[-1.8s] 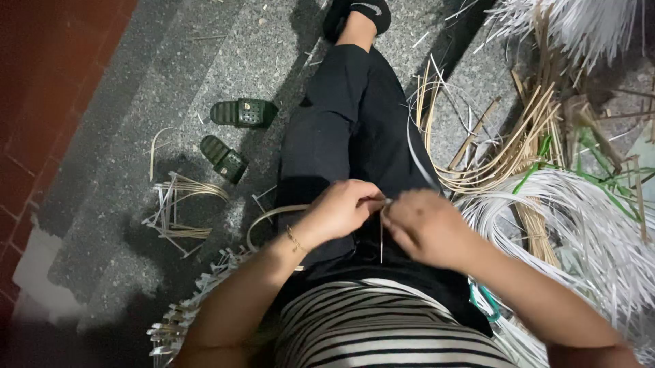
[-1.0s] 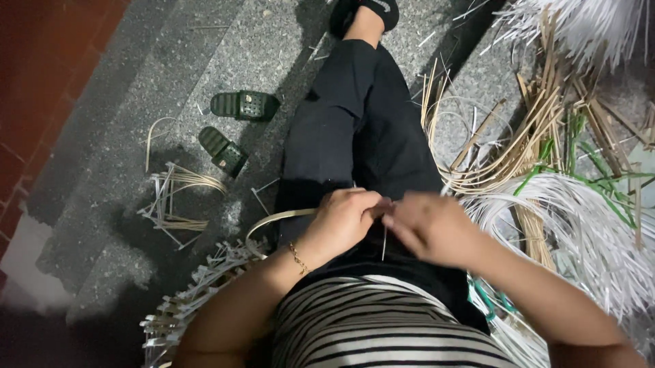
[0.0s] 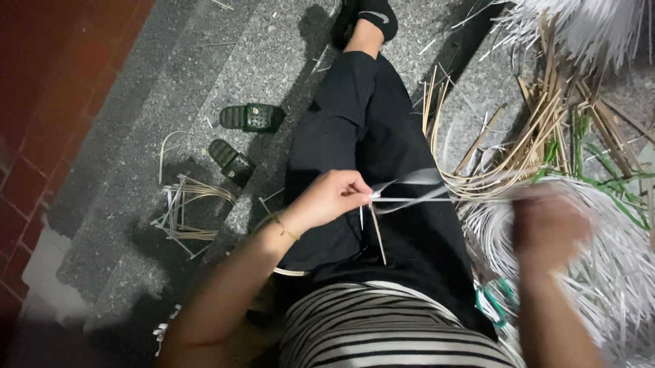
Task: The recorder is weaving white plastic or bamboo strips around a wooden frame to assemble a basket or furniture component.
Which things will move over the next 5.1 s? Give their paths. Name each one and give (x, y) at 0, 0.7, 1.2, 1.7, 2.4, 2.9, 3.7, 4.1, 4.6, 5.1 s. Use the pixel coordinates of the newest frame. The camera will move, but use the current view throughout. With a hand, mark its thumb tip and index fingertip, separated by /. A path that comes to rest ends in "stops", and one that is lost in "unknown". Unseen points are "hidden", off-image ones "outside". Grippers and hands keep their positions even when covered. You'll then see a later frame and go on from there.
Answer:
U-shaped bamboo frame with crossbar: (377, 229) (379, 228) (369, 212) (384, 229) (387, 203) (386, 198) (364, 204) (380, 236) (399, 246) (410, 258)
white wrapping strip: (435, 199) (432, 144) (426, 184) (413, 255) (406, 150) (449, 192) (423, 224) (346, 210) (350, 204) (352, 220)
left hand: (368, 198)/(368, 198) (377, 203)/(366, 200) (362, 193)/(367, 188) (372, 202)/(374, 199) (355, 164)/(359, 163) (348, 189)/(355, 187) (322, 193)/(310, 195) (340, 229)/(330, 222) (342, 225)/(340, 220) (352, 236)/(346, 234)
right hand: (527, 212)/(527, 209) (386, 186)/(385, 203) (378, 240)/(369, 225) (373, 186)/(375, 209) (508, 209)/(502, 204) (355, 238)/(362, 241) (508, 219)/(489, 193) (353, 207)/(361, 214) (357, 197)/(352, 207) (357, 208)/(351, 213)

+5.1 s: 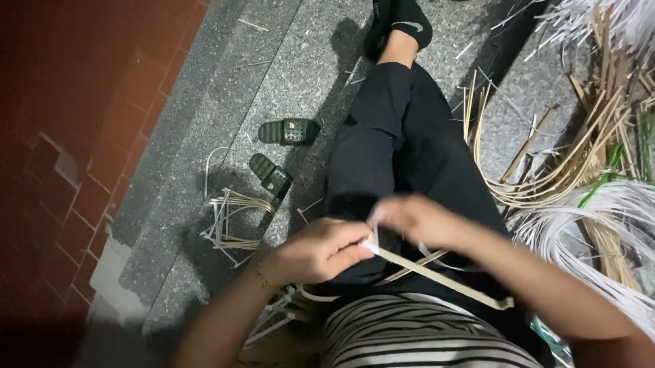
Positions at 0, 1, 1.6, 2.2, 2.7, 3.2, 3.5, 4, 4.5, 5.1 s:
U-shaped bamboo frame with crossbar: (430, 274) (407, 262) (383, 232) (387, 210) (416, 284) (410, 257) (390, 232) (401, 252) (391, 242) (375, 224)
white wrapping strip: (374, 233) (383, 236) (380, 221) (392, 232) (386, 253) (373, 241) (384, 214) (383, 220) (380, 218) (374, 240)
left hand: (370, 250)/(365, 247) (371, 242)/(372, 240) (360, 232)/(358, 233) (353, 217)/(342, 222) (379, 264)/(375, 255) (373, 241)/(370, 240) (368, 233)/(359, 231) (372, 250)/(362, 245) (367, 243)/(357, 241) (361, 229)/(353, 231)
right hand: (380, 221)/(376, 226) (395, 231)/(376, 205) (414, 225)/(412, 239) (458, 259)/(434, 245) (386, 240)/(392, 254) (381, 242)/(382, 248) (403, 220)/(391, 218) (400, 202)/(403, 205) (402, 202)/(404, 208) (401, 261)/(384, 254)

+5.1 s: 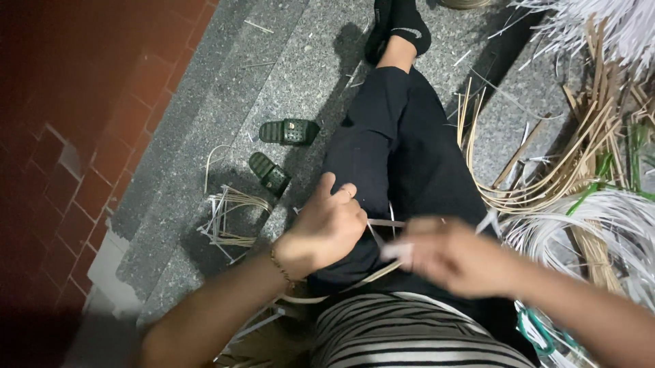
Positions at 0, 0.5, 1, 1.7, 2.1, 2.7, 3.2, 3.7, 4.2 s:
U-shaped bamboo frame with crossbar: (379, 223) (383, 223) (384, 227) (393, 253) (392, 252) (392, 262) (384, 238) (388, 245) (388, 259)
white wrapping strip: (377, 238) (375, 245) (370, 247) (382, 229) (376, 248) (388, 250) (384, 262) (384, 259) (382, 257)
left hand: (364, 227)/(356, 229) (365, 225)/(354, 230) (363, 226)/(355, 231) (377, 253)/(365, 249) (376, 250)/(367, 250) (384, 264)/(371, 260) (375, 242)/(368, 243) (381, 249)/(371, 247) (384, 260)/(378, 258)
right hand: (403, 260)/(386, 253) (403, 275)/(385, 271) (399, 281)/(378, 270) (394, 217)/(390, 224) (384, 255)/(387, 259) (394, 235)/(380, 226) (397, 302)/(398, 304) (392, 285)/(382, 287) (399, 276)/(388, 269)

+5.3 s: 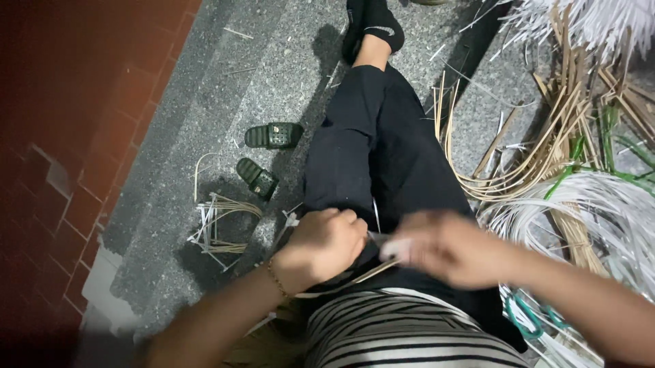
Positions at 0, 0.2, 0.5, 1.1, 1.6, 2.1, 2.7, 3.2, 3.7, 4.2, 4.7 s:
U-shaped bamboo frame with crossbar: (363, 237) (375, 249) (365, 232) (372, 253) (366, 255) (366, 257) (364, 248) (355, 249) (341, 240) (343, 236) (344, 244)
white wrapping strip: (381, 241) (377, 249) (375, 253) (380, 249) (384, 236) (394, 255) (389, 240) (387, 236) (386, 249) (384, 262) (390, 261)
left hand: (369, 241)/(359, 239) (378, 252)/(374, 248) (369, 239)/(360, 238) (378, 262)/(371, 256) (377, 267)/(368, 260) (384, 271)/(379, 259) (385, 262)/(378, 256) (381, 261)/(372, 255) (376, 253)/(363, 251) (379, 248)/(370, 248) (387, 260)/(380, 255)
right hand: (398, 246)/(392, 247) (386, 259)/(381, 264) (399, 289)/(385, 284) (392, 247)/(389, 243) (398, 217)/(399, 220) (395, 245)/(379, 246) (399, 236)/(407, 245) (408, 233)/(402, 237) (407, 259)/(397, 262) (406, 298)/(391, 299) (404, 277)/(392, 279)

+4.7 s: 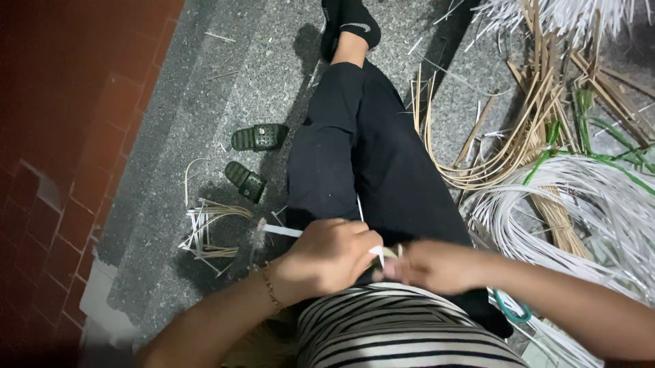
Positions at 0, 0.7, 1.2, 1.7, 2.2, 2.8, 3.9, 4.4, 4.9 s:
U-shaped bamboo frame with crossbar: (333, 241) (323, 223) (322, 225) (324, 219) (303, 188) (304, 200) (375, 248) (380, 254) (379, 256)
white wrapping strip: (380, 256) (382, 239) (383, 247) (384, 232) (362, 169) (381, 191) (383, 182) (363, 188) (373, 222)
left hand: (375, 255)/(369, 250) (371, 227)/(364, 228) (376, 238)/(373, 235) (381, 230)/(375, 225) (362, 191)/(365, 187) (355, 210)/(368, 203) (376, 217)/(375, 216) (371, 224)/(369, 220) (374, 226)/(369, 216)
right hand: (395, 270)/(383, 274) (395, 273)/(408, 267) (396, 267)/(390, 270) (402, 248)/(402, 247) (388, 249)/(395, 231) (365, 231)/(363, 228) (373, 198)/(372, 194) (354, 198)/(373, 204) (397, 249)/(381, 234)

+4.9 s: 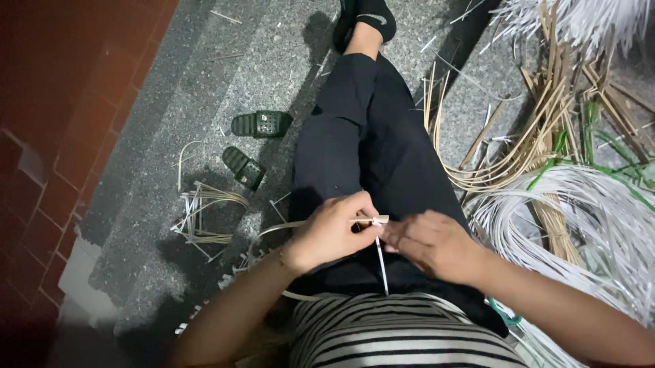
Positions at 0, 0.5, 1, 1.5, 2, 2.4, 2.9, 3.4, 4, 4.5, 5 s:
U-shaped bamboo frame with crossbar: (382, 258) (389, 264) (388, 253) (383, 266) (356, 264) (350, 247) (344, 242) (323, 234) (329, 239) (335, 244) (366, 248)
white wrapping strip: (378, 224) (391, 204) (379, 236) (361, 233) (329, 230) (317, 207) (314, 203) (297, 202) (307, 214) (317, 226) (365, 220)
second white wrapping strip: hidden hidden hidden outside outside outside outside outside outside outside (382, 215)
left hand: (378, 227)/(374, 218) (396, 228)/(390, 219) (377, 215)/(378, 215) (371, 226)/(373, 224) (336, 223)/(336, 221) (328, 199)/(329, 196) (321, 197)/(321, 196) (303, 204)/(309, 195) unknown
right hand: (399, 252)/(385, 236) (387, 213)/(392, 228) (425, 227)/(418, 236) (525, 208)/(524, 206) (619, 163)/(598, 152) (608, 161)/(608, 153) (610, 162)/(604, 150) (612, 156)/(613, 155) outside outside (404, 222)/(402, 213)

